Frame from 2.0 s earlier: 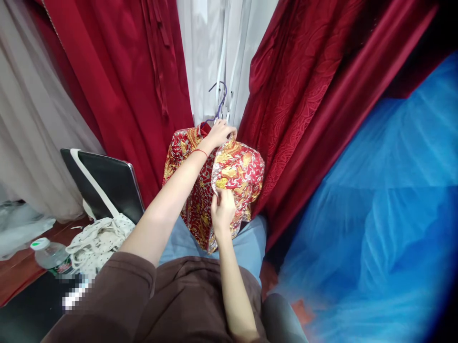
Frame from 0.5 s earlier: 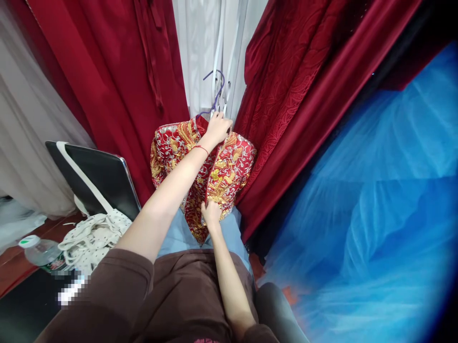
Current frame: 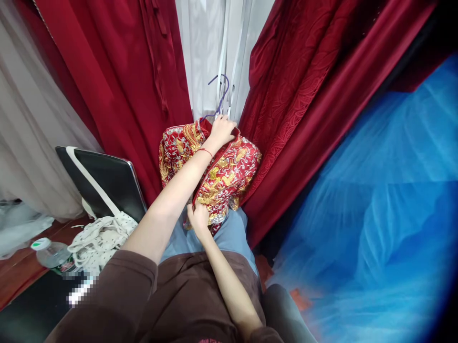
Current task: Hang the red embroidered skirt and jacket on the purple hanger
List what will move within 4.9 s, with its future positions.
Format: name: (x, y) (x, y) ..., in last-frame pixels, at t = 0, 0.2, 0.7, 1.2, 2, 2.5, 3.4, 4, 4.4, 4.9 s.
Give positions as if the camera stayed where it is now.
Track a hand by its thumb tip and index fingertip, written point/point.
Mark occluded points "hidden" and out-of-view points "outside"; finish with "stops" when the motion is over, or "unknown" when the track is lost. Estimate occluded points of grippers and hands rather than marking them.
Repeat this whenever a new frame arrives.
left hand: (234, 135)/(236, 133) (231, 131)/(236, 130) (207, 129)/(202, 130) (202, 122)/(200, 132) (214, 146)/(209, 130) (206, 138)/(204, 124) (190, 212)/(191, 212) (205, 221)/(205, 217) stops
right hand: (192, 205)/(192, 207) (203, 208)/(203, 209) (206, 204)/(211, 210) (231, 141)/(239, 132) (229, 168)/(236, 169) (211, 167)/(210, 165) (214, 215)/(216, 218) (209, 221)/(210, 219) stops

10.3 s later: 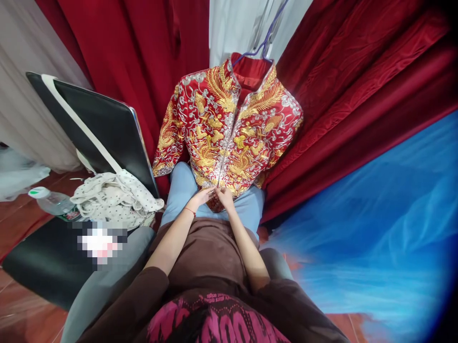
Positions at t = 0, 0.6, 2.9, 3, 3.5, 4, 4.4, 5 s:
right hand: (215, 187)/(215, 194) (211, 190)/(212, 193) (218, 164)/(214, 169) (217, 166)/(213, 171) (218, 168)/(214, 171) (222, 147)/(216, 152) (233, 107)/(226, 112) (231, 108)/(226, 114)

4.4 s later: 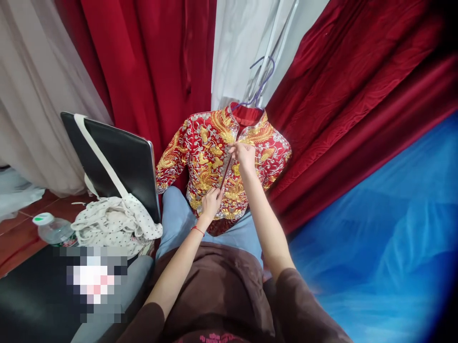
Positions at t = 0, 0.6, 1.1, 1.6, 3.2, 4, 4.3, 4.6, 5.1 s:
left hand: (223, 191)/(221, 197) (228, 170)/(220, 168) (228, 160)/(227, 159) (225, 175)/(222, 179) (218, 177)/(213, 186) (209, 124)/(196, 127) (210, 124)/(195, 127) (233, 129)/(220, 118) (210, 119)/(198, 125)

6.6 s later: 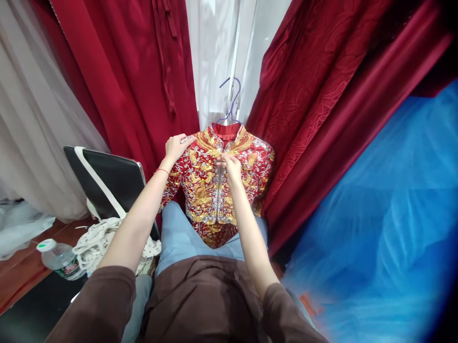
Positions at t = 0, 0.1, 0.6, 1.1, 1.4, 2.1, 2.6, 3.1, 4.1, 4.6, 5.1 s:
right hand: (222, 154)/(221, 155) (224, 154)/(222, 154) (226, 158)/(226, 154) (225, 153)/(223, 154) (222, 149)/(220, 154) (220, 177)/(219, 182) (218, 198)/(217, 202) (217, 203)/(216, 208) (219, 219)/(217, 221) (227, 223)/(225, 226) unknown

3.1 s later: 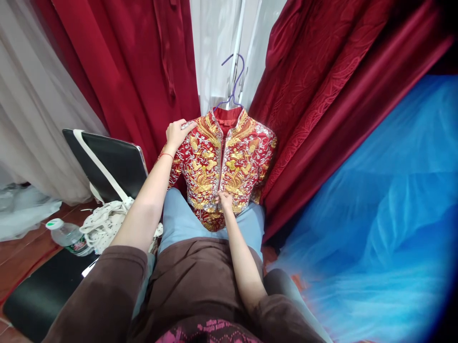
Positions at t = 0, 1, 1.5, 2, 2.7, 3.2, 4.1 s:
red and gold embroidered jacket: (221, 160) (222, 160) (221, 159) (222, 158) (222, 158) (222, 161) (239, 167)
left hand: (195, 123)/(186, 131) (195, 123)/(187, 132) (194, 120)/(187, 129) (194, 121)/(186, 131) (205, 151)/(187, 119) (203, 157)/(196, 170) (195, 120)/(188, 121)
right hand: (217, 190)/(216, 195) (219, 205)/(216, 208) (226, 209)/(224, 213) unknown

